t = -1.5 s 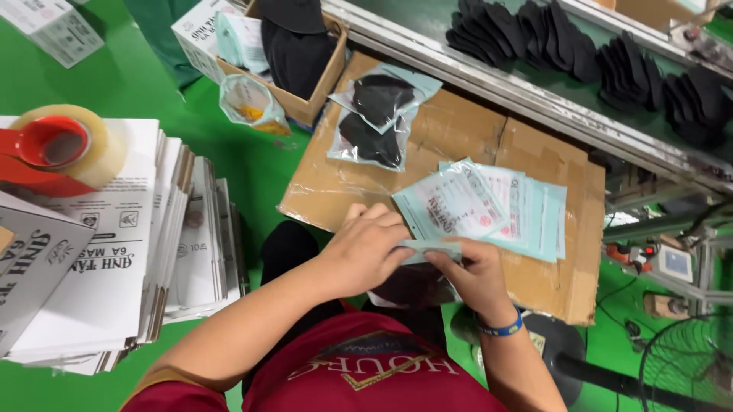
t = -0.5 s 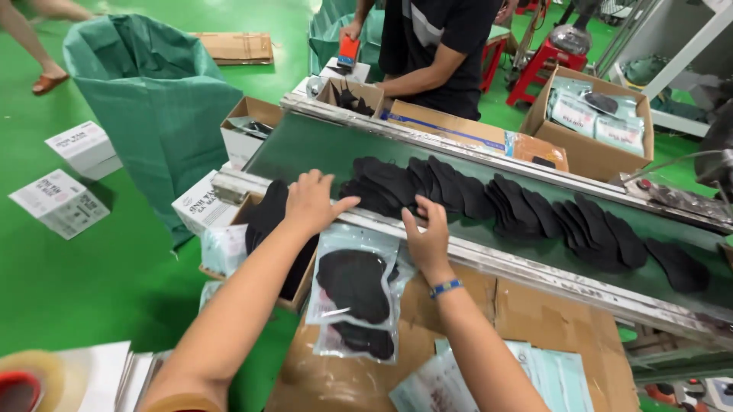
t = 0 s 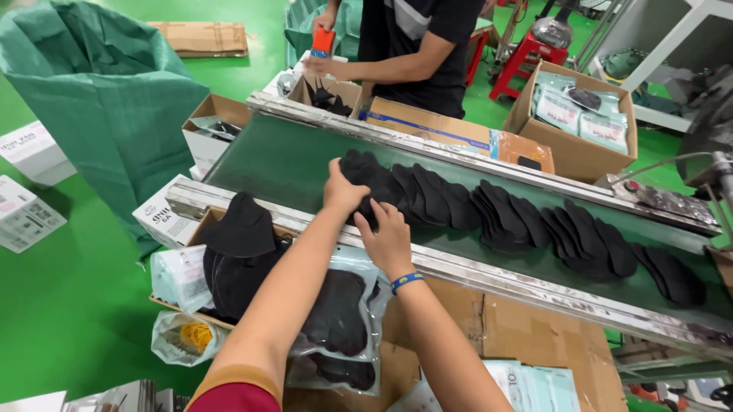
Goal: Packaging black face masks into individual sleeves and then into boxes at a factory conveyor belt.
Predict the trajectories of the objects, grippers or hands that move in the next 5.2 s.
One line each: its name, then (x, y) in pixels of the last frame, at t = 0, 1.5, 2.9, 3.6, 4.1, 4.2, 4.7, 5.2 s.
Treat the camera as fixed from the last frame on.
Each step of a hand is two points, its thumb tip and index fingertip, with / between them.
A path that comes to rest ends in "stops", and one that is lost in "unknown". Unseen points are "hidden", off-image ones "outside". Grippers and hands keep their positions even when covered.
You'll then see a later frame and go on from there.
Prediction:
stack of black masks: (371, 183) outside outside outside outside outside outside outside
left hand: (365, 192)/(338, 161) outside/(280, 375) outside outside/(246, 378) outside/(298, 384) outside/(291, 379) outside/(317, 403) outside
right hand: (361, 219)/(375, 201) outside outside/(370, 386) (396, 381)/(388, 365) outside outside outside outside

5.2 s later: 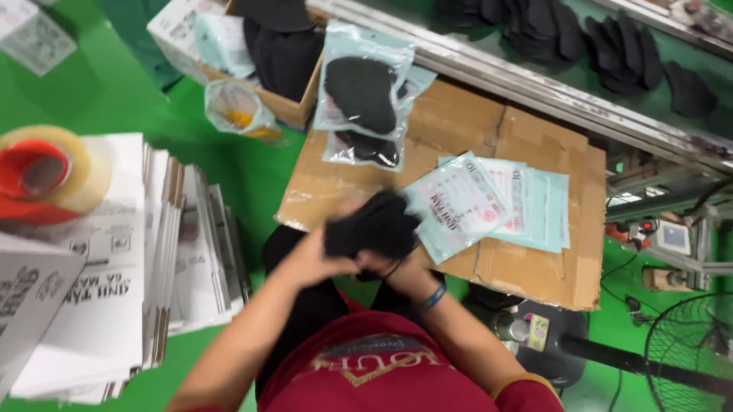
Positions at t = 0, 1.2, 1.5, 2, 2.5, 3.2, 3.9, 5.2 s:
stack of black masks: (373, 229) (396, 225) (403, 203) (420, 197) hidden hidden hidden hidden
light blue printed mask sleeve: (457, 206) (449, 206) (473, 218) (444, 199) (411, 293) (424, 296) (373, 68) (373, 68)
stack of black masks: (467, 11) (467, 11) (467, 11) (467, 11) (467, 11) (467, 11) (467, 11) (383, 205)
left hand: (358, 273)/(351, 203) (397, 225)/(401, 211) (405, 204)/(405, 194) (407, 209)/(418, 201) (417, 320)/(432, 303) (409, 277)/(401, 275) (387, 47)/(384, 19) (376, 237)/(351, 164)
right hand: (362, 254)/(363, 234) (440, 209)/(430, 201) (402, 223)/(411, 191) (413, 229)/(408, 202) (413, 291)/(407, 262) (429, 271)/(440, 270) (443, 51)/(460, 36) (378, 236)/(380, 202)

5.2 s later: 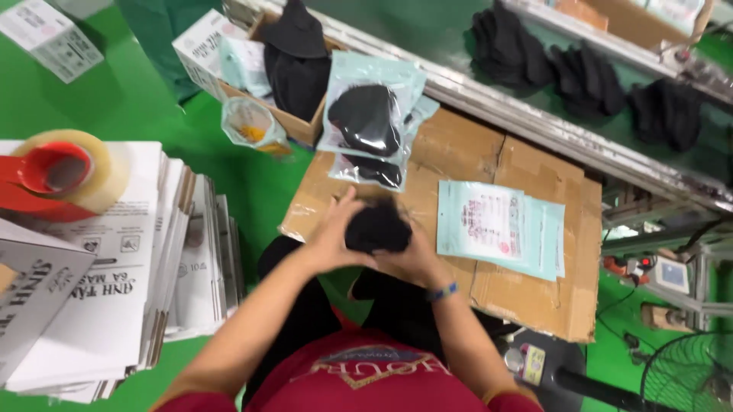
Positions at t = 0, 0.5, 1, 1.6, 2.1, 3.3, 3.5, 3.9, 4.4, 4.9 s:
stack of black masks: (377, 228) (374, 239) (327, 301) (415, 284) (389, 248) hidden hidden hidden hidden hidden
light blue printed mask sleeve: (481, 222) (481, 222) (483, 206) (462, 214) (468, 242) (416, 313) (413, 315) (415, 297) (365, 85) (377, 111)
left hand: (369, 259)/(347, 186) (359, 233)/(369, 209) (330, 292)/(337, 252) (398, 291)/(407, 276) (387, 245)/(393, 235) (400, 292)/(398, 260) (397, 292)/(392, 286) (393, 272)/(389, 265) (363, 86)/(323, 58) (362, 144)/(322, 84)
right hand: (372, 258)/(376, 224) (381, 249)/(382, 218) (424, 228)/(424, 216) (432, 239)/(439, 231) (433, 234)/(427, 227) (421, 291)/(420, 283) (423, 287)/(423, 282) (436, 276)/(430, 269) (392, 62)/(415, 63) (386, 144)/(399, 112)

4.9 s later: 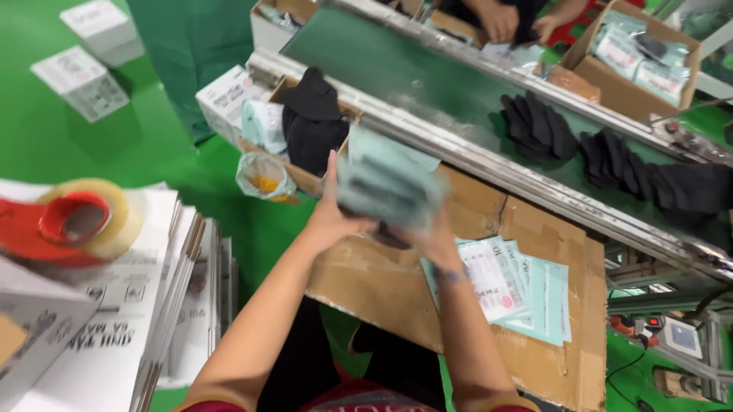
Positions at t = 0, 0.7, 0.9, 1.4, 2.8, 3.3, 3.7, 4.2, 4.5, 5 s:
pair of packaged mask sleeves: (372, 223) (372, 223) (372, 223) (372, 223) (350, 207) outside outside hidden hidden hidden
light blue printed mask sleeve: (387, 192) outside outside outside hidden hidden hidden hidden hidden hidden
stack of black masks: (613, 160) (613, 160) (613, 160) (613, 160) (613, 160) (613, 160) (613, 160) (613, 160) (613, 160) (548, 129)
left hand: (370, 217)/(331, 159) outside outside (8, 305)/(9, 254) (337, 230)/(274, 189) outside outside (311, 169)/(293, 122) (423, 107)/(393, 101) (554, 123)/(511, 127)
right hand: (392, 215)/(405, 184) (277, 376)/(238, 328) (257, 343)/(232, 322) (297, 322)/(281, 300) (349, 237)/(346, 212) (373, 269)/(362, 257) (405, 243)/(401, 238) (431, 205)/(431, 196) (472, 128)/(484, 117) (551, 161)/(575, 153)

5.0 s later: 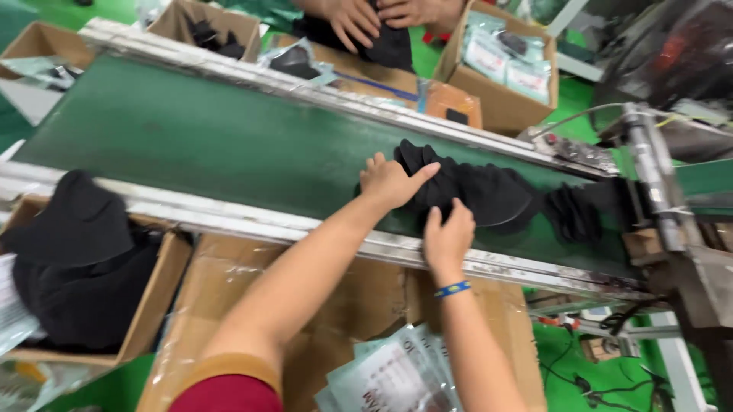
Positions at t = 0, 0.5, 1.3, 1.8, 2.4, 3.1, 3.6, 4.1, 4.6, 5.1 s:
stack of black masks: (429, 181) (398, 198) outside outside outside outside outside outside hidden hidden
light blue printed mask sleeve: (384, 375) (384, 375) (384, 375) (384, 375) (384, 375) (361, 362) (350, 365) outside outside outside
left hand: (435, 170)/(395, 172) (385, 203)/(354, 155) outside/(242, 381) outside/(254, 385) outside outside/(304, 409) outside outside/(290, 407) outside outside
right hand: (442, 208)/(464, 195) (457, 198)/(454, 195) outside/(275, 388) outside/(263, 407) outside (333, 406)/(336, 380) (341, 384)/(337, 356) outside/(305, 411) outside outside

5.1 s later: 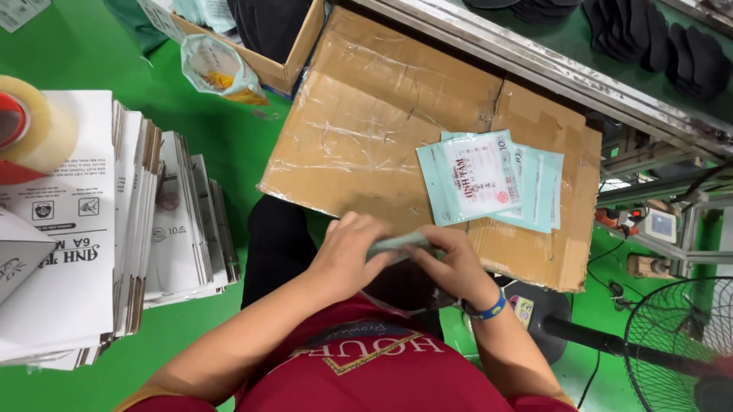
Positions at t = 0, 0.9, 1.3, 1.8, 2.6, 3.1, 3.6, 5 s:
light blue printed mask sleeve: (403, 272) (408, 160) (374, 89) stops
stack of black masks: (521, 7) (521, 7) outside outside outside (399, 160) (415, 176) (410, 226)
light blue printed mask sleeve: (475, 176) (475, 176) (475, 176) (475, 176) (475, 176) (475, 176) (475, 176) (465, 162)
left hand: (394, 256)/(390, 217) (389, 134)/(385, 129) (516, 27)/outside outside outside (388, 204)/(383, 148) (390, 203)/(391, 166) (406, 231)/(418, 208)
right hand: (409, 250)/(406, 241) (461, 150)/(460, 134) (566, 7)/outside (528, 25)/(553, 10) (529, 11)/(527, 5) (396, 206)/(393, 164) (401, 202)/(402, 180) (458, 162)/(456, 153)

